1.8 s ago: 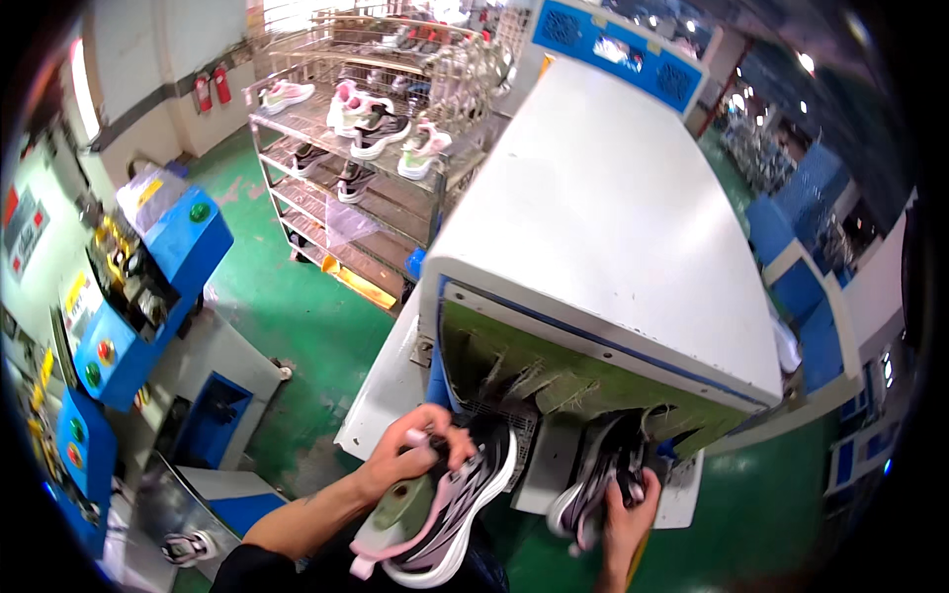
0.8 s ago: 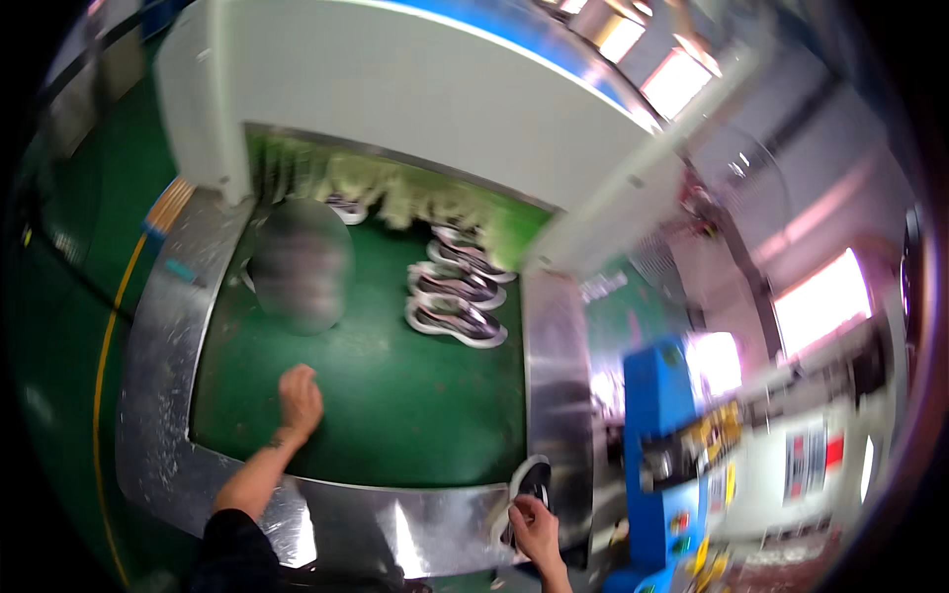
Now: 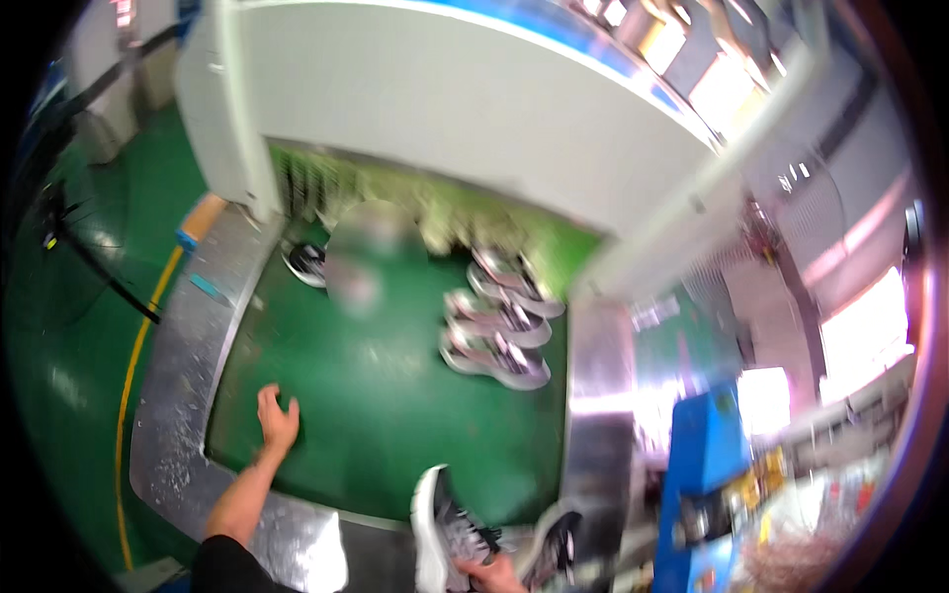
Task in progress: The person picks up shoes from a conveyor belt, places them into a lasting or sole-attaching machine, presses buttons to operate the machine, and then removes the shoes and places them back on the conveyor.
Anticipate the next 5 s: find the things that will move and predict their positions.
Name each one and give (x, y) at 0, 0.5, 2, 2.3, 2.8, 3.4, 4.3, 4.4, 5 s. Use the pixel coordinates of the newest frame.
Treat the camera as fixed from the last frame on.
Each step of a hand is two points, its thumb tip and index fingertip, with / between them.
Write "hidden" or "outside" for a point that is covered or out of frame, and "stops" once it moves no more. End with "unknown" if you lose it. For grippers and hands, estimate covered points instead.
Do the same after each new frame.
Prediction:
black and pink sneaker: (452, 538) outside outside outside hidden hidden hidden hidden hidden
black and pink sneaker: hidden hidden outside outside outside outside (531, 525) stops
black and pink sneaker: (495, 357) (495, 357) (495, 357) (495, 357) (495, 357) (495, 357) (495, 357) (495, 357) (511, 539)
left hand: (291, 392)/(281, 375) outside/(617, 568) outside outside outside outside (343, 429)/(331, 405) (328, 415)/(318, 393) (426, 434)/(420, 440)
right hand: (457, 545)/(471, 520) outside outside outside outside outside (545, 446)/(566, 397) (516, 390)/(521, 336) (502, 582)/(535, 519)

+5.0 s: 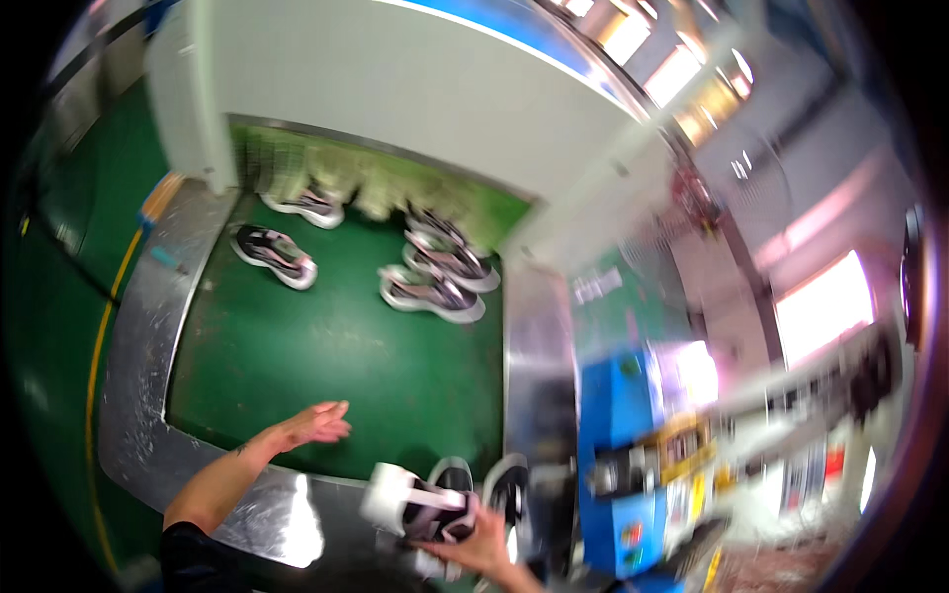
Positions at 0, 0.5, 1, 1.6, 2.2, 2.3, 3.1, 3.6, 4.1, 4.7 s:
black and pink sneaker: (449, 482) (449, 482) (449, 482) (449, 482) (449, 482) (449, 482) (449, 482) (470, 510) outside hidden
black and pink sneaker: (423, 508) (518, 538) (640, 526) (660, 459) (683, 432) (696, 443) stops
black and pink sneaker: (670, 415) (670, 415) (661, 424) (624, 390) (527, 416) (549, 430) outside outside outside hidden
left hand: (345, 411)/(345, 420) (464, 533)/(468, 519) (659, 434)/(658, 401) (602, 375)/(598, 364) (486, 470)/(479, 418) (518, 466)/(513, 423) outside (371, 560)/(386, 548) (457, 583)/(457, 581) unknown
right hand: (415, 549)/(444, 489) outside/(538, 583) (621, 570)/(628, 553) (680, 463)/(670, 460) (680, 428)/(681, 437) (671, 444)/(690, 437) outside (455, 525)/(494, 517) outside unknown

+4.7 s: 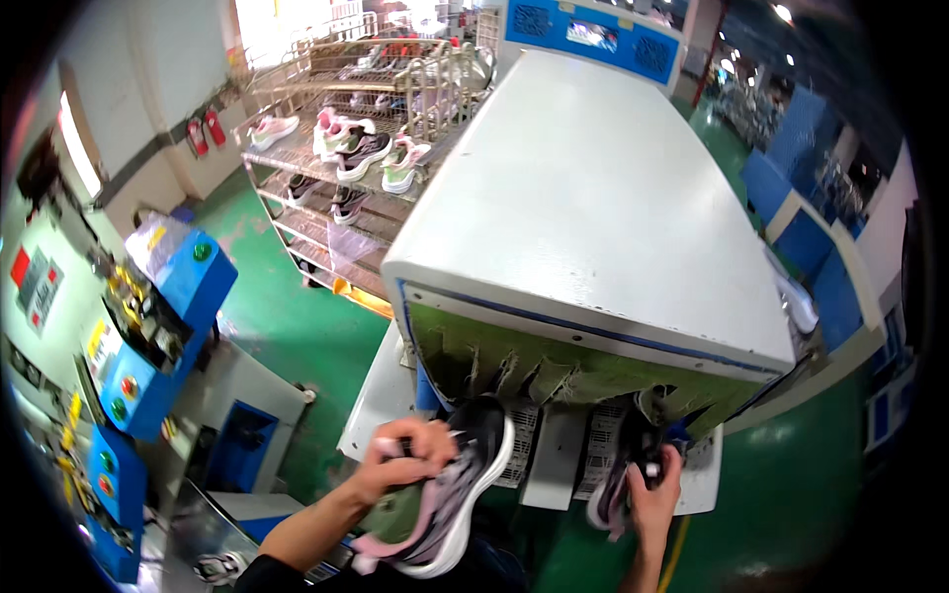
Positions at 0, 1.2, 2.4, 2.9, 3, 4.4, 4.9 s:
black and pink sneaker: (232, 283) (232, 283) (232, 283) (207, 372) (207, 369) (303, 562) (288, 553)
black and pink sneaker: hidden hidden outside (236, 326) (235, 329) (163, 319) (135, 323)
left hand: (428, 471)/(418, 458) outside outside (189, 333)/(169, 343) (190, 334)/(169, 342) (295, 581)/(303, 573) (279, 575)/(287, 569)
right hand: (633, 471)/(664, 450) outside outside (295, 370)/(302, 359) (296, 369)/(303, 359) (182, 333)/(184, 306) (180, 481)/(164, 467)

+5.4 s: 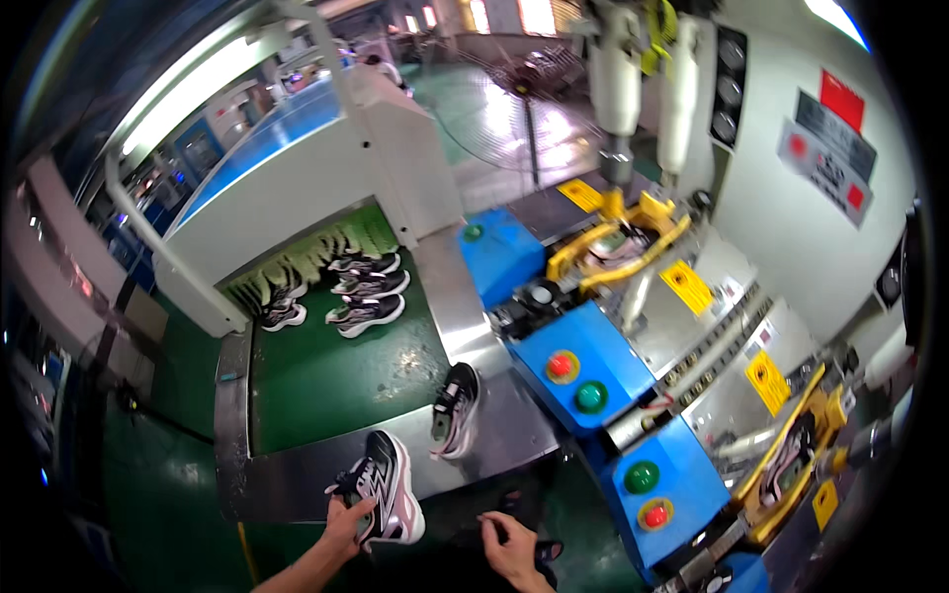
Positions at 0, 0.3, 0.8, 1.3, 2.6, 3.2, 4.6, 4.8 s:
black and pink sneaker: (378, 489) (398, 436) (402, 429) stops
black and pink sneaker: (615, 252) (615, 252) hidden hidden (612, 265) (429, 284) (484, 444) (417, 476)
black and pink sneaker: (366, 314) (366, 314) (366, 314) (350, 377) (561, 348) (618, 257) (601, 239) (601, 239)
left hand: (378, 503)/(368, 485) (422, 464)/(397, 439) (309, 426)/(298, 415) (311, 412)/(304, 407) (610, 263)/(608, 245) (385, 307)/(394, 305) (430, 493)/(429, 449) (394, 487)/(414, 443)
right hand: (485, 519)/(484, 513) (515, 476)/(516, 473) (352, 333)/(343, 303) (342, 385)/(368, 362) (532, 412)/(576, 400) (634, 250)/(638, 257) (493, 467)/(479, 450) (454, 492)/(437, 486)

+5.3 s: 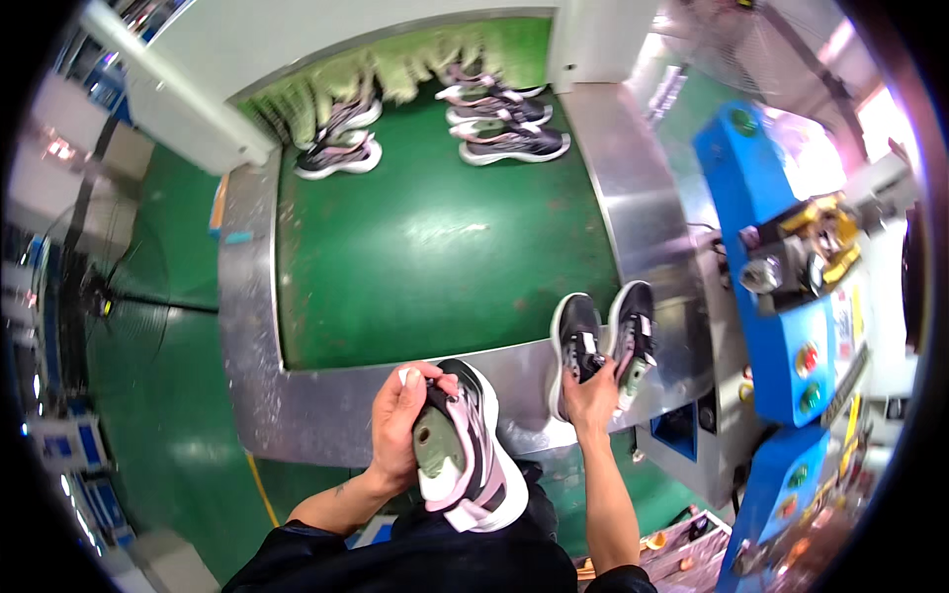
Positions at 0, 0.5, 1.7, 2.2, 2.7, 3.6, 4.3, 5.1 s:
black and pink sneaker: (577, 353) (621, 588) hidden hidden hidden hidden hidden hidden
black and pink sneaker: (463, 445) (578, 553) hidden hidden hidden hidden hidden hidden
black and pink sneaker: hidden hidden hidden hidden hidden (830, 508) (809, 465) (706, 461)
black and pink sneaker: (337, 156) (337, 156) (337, 156) (337, 156) (388, 235) (688, 460) (746, 579) (812, 472)
left hand: (415, 374)/(440, 373) (607, 521)/(614, 501) (533, 545)/(546, 549) (343, 273)/(335, 260) (341, 271)/(331, 258) (644, 438)/(657, 393) (801, 465)/(814, 443) (660, 484)/(649, 453)
right hand: (567, 374)/(601, 362) outside/(613, 584) outside (447, 219)/(451, 191) (414, 254)/(417, 253) (676, 507)/(697, 471) outside (803, 466)/(806, 477)

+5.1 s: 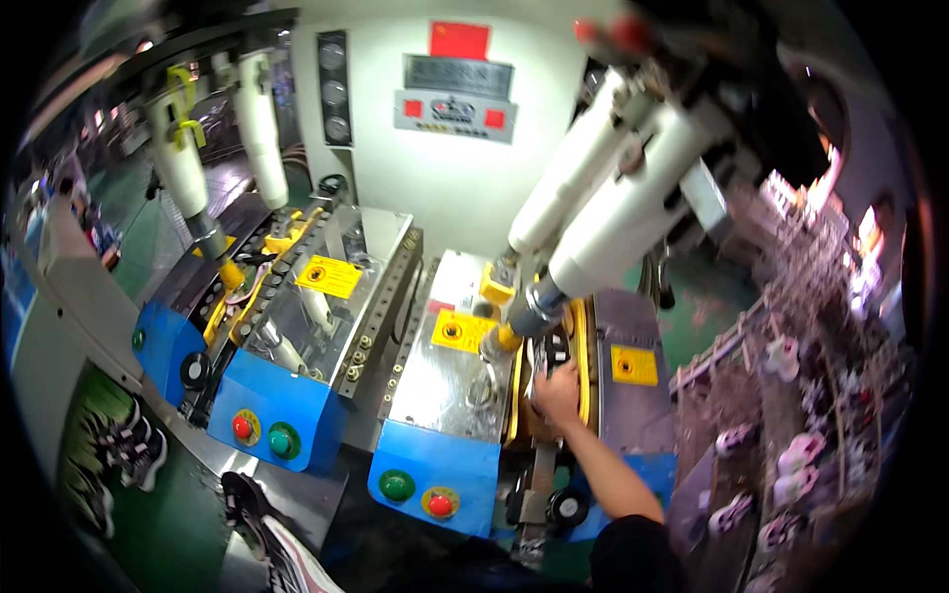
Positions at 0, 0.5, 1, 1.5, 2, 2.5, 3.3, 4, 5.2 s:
black and pink sneaker: (297, 560) (330, 551) (307, 563) outside (217, 549) (218, 550) (218, 550) (218, 550) hidden
black and pink sneaker: (242, 289) (242, 289) (242, 289) (242, 289) (242, 289) (242, 289) (242, 289) (242, 289) (141, 441)
black and pink sneaker: (552, 363) (551, 375) (537, 375) (537, 375) (537, 375) (537, 375) (537, 375) (537, 375) hidden
black and pink sneaker: (145, 460) (145, 460) (145, 460) (145, 460) (145, 460) (150, 443) (129, 564) (255, 525) (298, 285)
left hand: (299, 592)/(292, 576) (305, 574)/(308, 565) (279, 571)/(290, 564) outside (244, 584)/(232, 569) (185, 587)/(176, 581) unknown
right hand: (542, 370)/(569, 360) (549, 360)/(581, 338) (352, 468)/(348, 442) (347, 577)/(343, 572) (233, 584)/(225, 574) (153, 479)/(149, 472) unknown

